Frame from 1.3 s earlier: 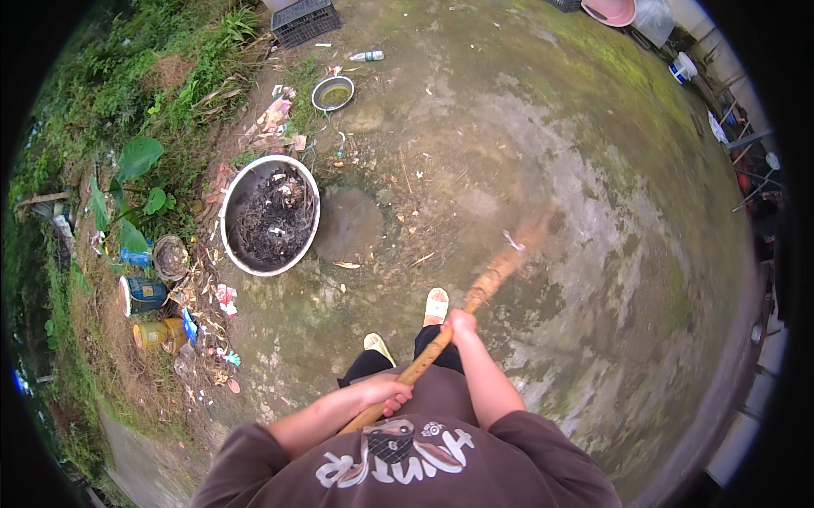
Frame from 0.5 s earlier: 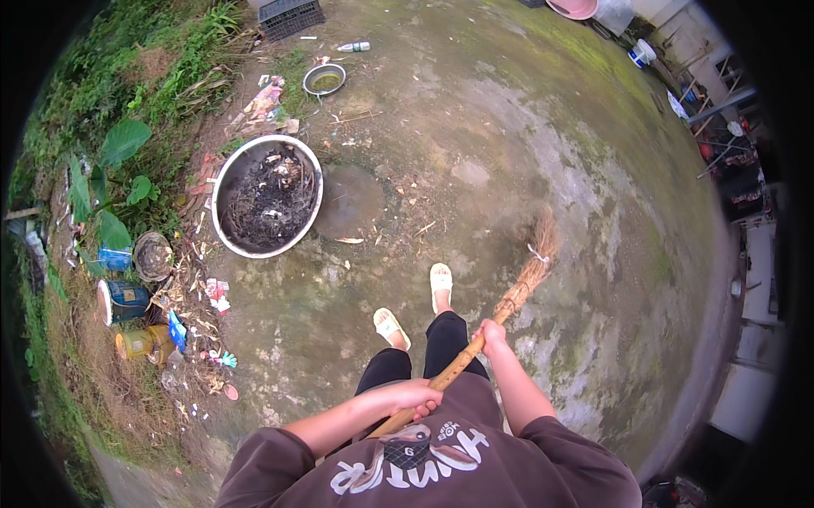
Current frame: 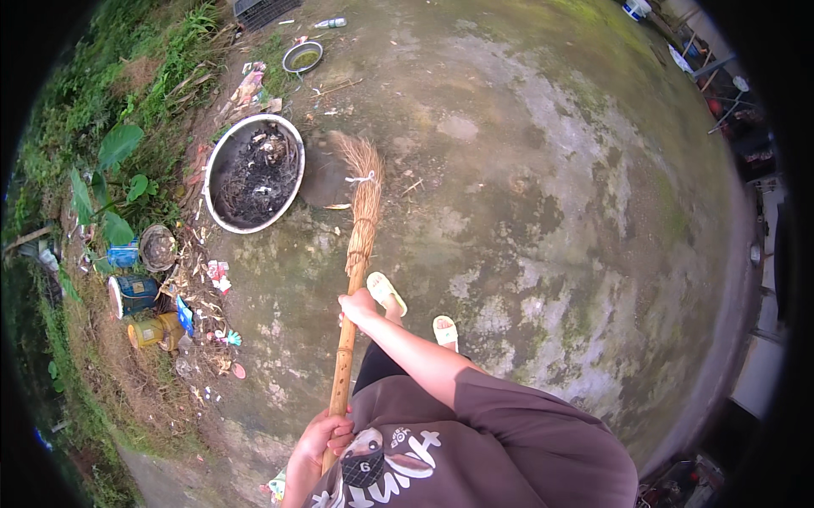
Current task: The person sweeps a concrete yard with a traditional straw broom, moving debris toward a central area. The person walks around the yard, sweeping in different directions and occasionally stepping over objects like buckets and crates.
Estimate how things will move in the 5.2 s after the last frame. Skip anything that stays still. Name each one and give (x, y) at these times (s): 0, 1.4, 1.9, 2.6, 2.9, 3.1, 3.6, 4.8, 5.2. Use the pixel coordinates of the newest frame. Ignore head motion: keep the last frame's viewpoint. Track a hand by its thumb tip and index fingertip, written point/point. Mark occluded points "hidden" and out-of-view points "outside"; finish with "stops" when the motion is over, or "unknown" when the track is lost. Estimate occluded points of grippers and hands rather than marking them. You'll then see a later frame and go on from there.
straw broom with bamboo handle: (352, 305) (365, 442) (462, 401) (368, 437) (418, 429) (328, 439) (282, 484) outside outside
left hand: (347, 421)/(349, 410) outside (433, 467)/(433, 465) outside (386, 485)/(387, 483) (324, 501)/(326, 497) outside outside outside
right hand: (343, 299)/(346, 302) (358, 433)/(362, 432) (459, 372)/(459, 376) (363, 433)/(369, 430) (424, 403)/(425, 407) (335, 424)/(337, 426) (281, 473)/(287, 470) outside outside

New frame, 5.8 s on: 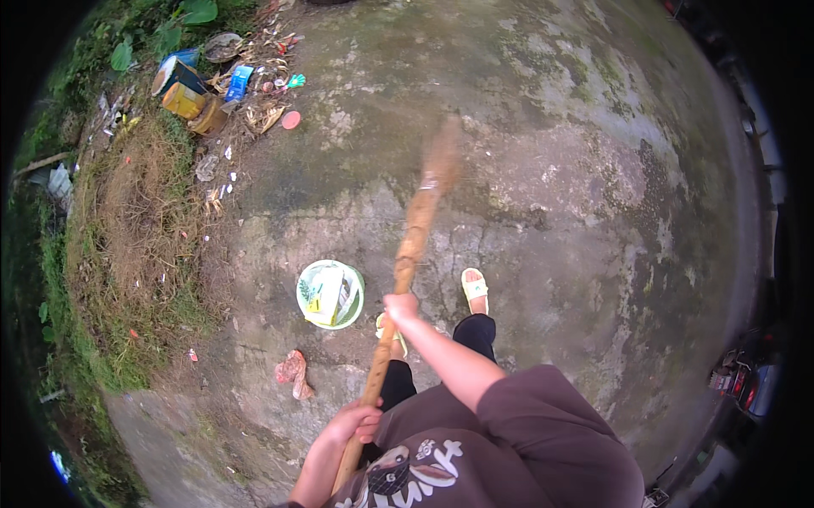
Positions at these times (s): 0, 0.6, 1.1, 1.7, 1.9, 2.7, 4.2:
straw broom with bamboo handle: (398, 301) (326, 327) (457, 362) (445, 340) (438, 329) (446, 361) (428, 478)
left hand: (380, 412)/(381, 404) (324, 448)/(325, 439) (398, 434)/(394, 433) (379, 411)/(372, 412) (371, 396)/(365, 395) (386, 428)/(385, 423) outside
right hand: (391, 298)/(390, 303) (332, 316)/(335, 318) (464, 343)/(465, 346) (451, 319)/(453, 322) (445, 304)/(446, 308) (455, 334)/(454, 336) (440, 454)/(440, 457)

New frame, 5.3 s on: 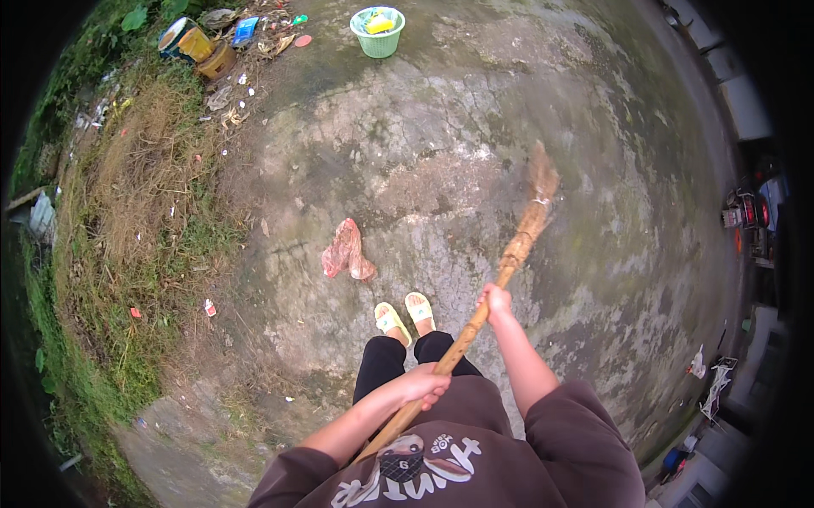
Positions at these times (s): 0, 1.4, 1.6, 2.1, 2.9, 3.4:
straw broom with bamboo handle: (491, 298) (432, 442) (446, 450) (252, 432) (314, 445) (414, 454)
left hand: (451, 385)/(448, 382) (378, 495)/(374, 492) (393, 492)/(388, 490) (252, 503)/(252, 498) (257, 487)/(263, 479) (328, 480)/(330, 469)
right hand: (484, 287)/(483, 290) (438, 413)/(438, 416) (457, 425)/(456, 428) (250, 429)/(252, 434) (303, 436)/(304, 437) (411, 435)/(409, 433)

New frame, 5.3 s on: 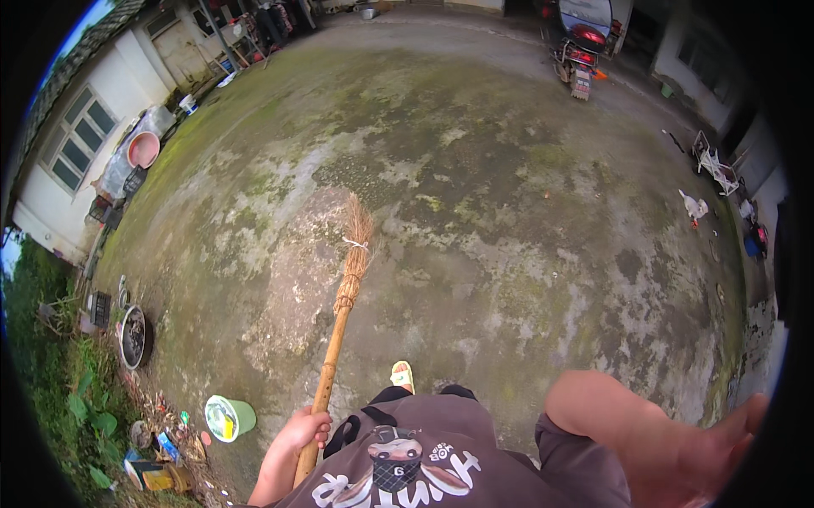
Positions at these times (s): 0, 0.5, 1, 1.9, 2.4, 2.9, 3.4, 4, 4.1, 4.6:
straw broom with bamboo handle: (334, 340) (388, 187) (449, 119) (558, 115) (613, 140) (656, 157) (676, 158) (701, 154) (704, 153) (713, 154)
left hand: (332, 420)/(328, 419) (364, 239)/(360, 238) (409, 141)/(406, 145) (527, 80)/(531, 83) (612, 34)/(615, 28) (633, 20)/(632, 13) (669, 43)/(669, 36) (688, 57)/(688, 52) (691, 60)/(691, 55) (693, 91)/(692, 88)

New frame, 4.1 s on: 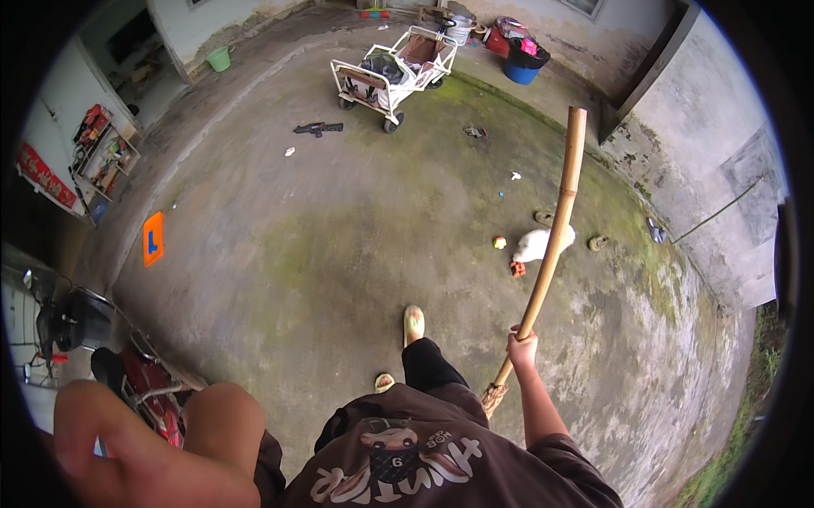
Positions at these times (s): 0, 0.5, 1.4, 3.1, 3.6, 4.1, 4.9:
straw broom with bamboo handle: (532, 311) (463, 108) (411, 71) hidden hidden hidden hidden
right hand: (513, 334)/(513, 329) (468, 179)/(470, 178) (434, 121)/(434, 122) (274, 141)/(279, 143) (103, 222)/(105, 223) (50, 279)/(49, 281) (39, 264)/(35, 262)

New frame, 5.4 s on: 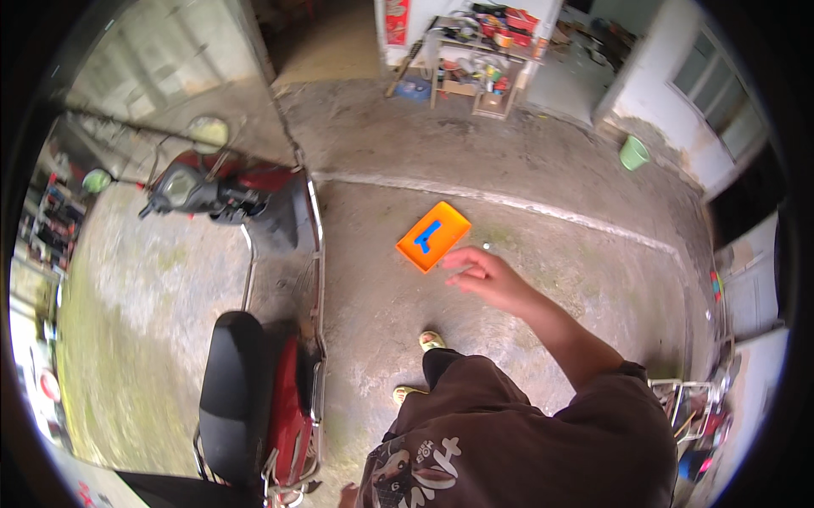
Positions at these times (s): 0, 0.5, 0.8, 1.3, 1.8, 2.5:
left hand: (353, 470)/(347, 464) (357, 345)/(359, 348) (425, 252)/(423, 247) (432, 214)/(429, 216) (456, 175)/(453, 177) (490, 109)/(484, 115)
right hand: (457, 278)/(449, 261) (567, 229)/(562, 223) (588, 178)/(584, 174) (549, 104)/(548, 104) (469, 41)/(475, 39) (448, 35)/(452, 34)

